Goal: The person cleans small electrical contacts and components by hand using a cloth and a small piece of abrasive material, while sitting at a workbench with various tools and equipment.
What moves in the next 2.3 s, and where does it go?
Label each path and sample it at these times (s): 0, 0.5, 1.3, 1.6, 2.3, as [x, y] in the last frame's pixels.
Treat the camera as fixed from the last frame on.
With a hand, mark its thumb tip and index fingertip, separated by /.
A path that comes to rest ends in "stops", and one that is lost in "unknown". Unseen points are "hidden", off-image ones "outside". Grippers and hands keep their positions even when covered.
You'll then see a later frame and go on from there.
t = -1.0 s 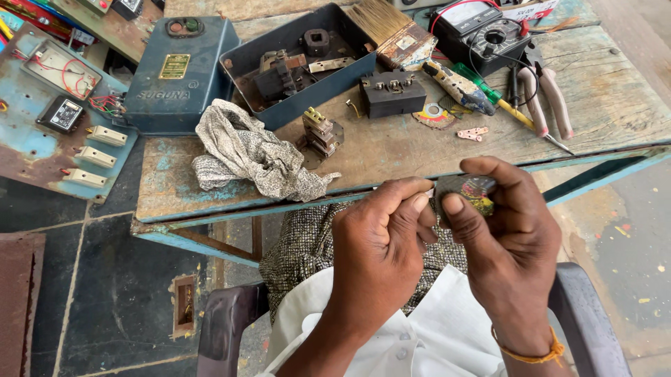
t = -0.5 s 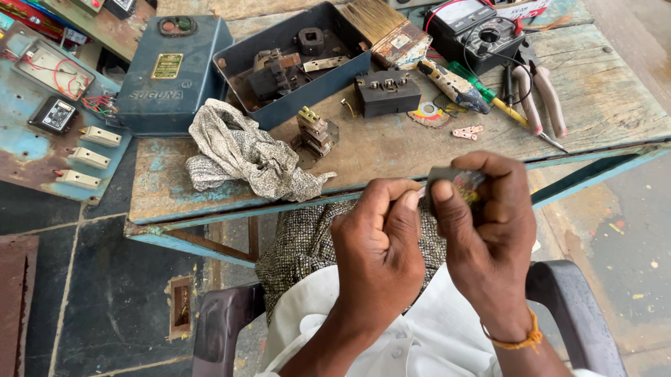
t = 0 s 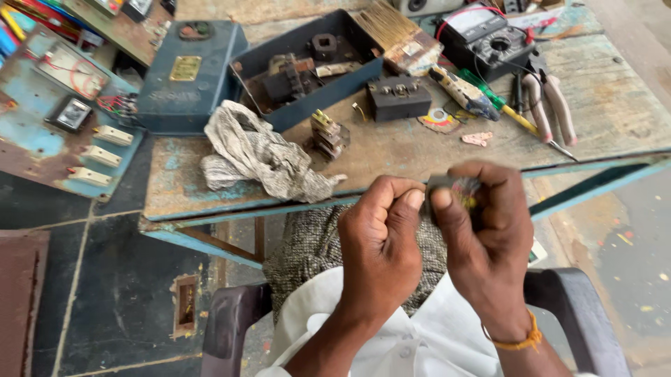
folded dark sandpaper piece: [454, 194] [446, 204] [457, 185] [455, 192] [459, 178]
right hand: [440, 193]/[458, 174] [429, 207]/[448, 186] [445, 185]/[468, 167] [441, 192]/[464, 175] [448, 180]/[467, 162]

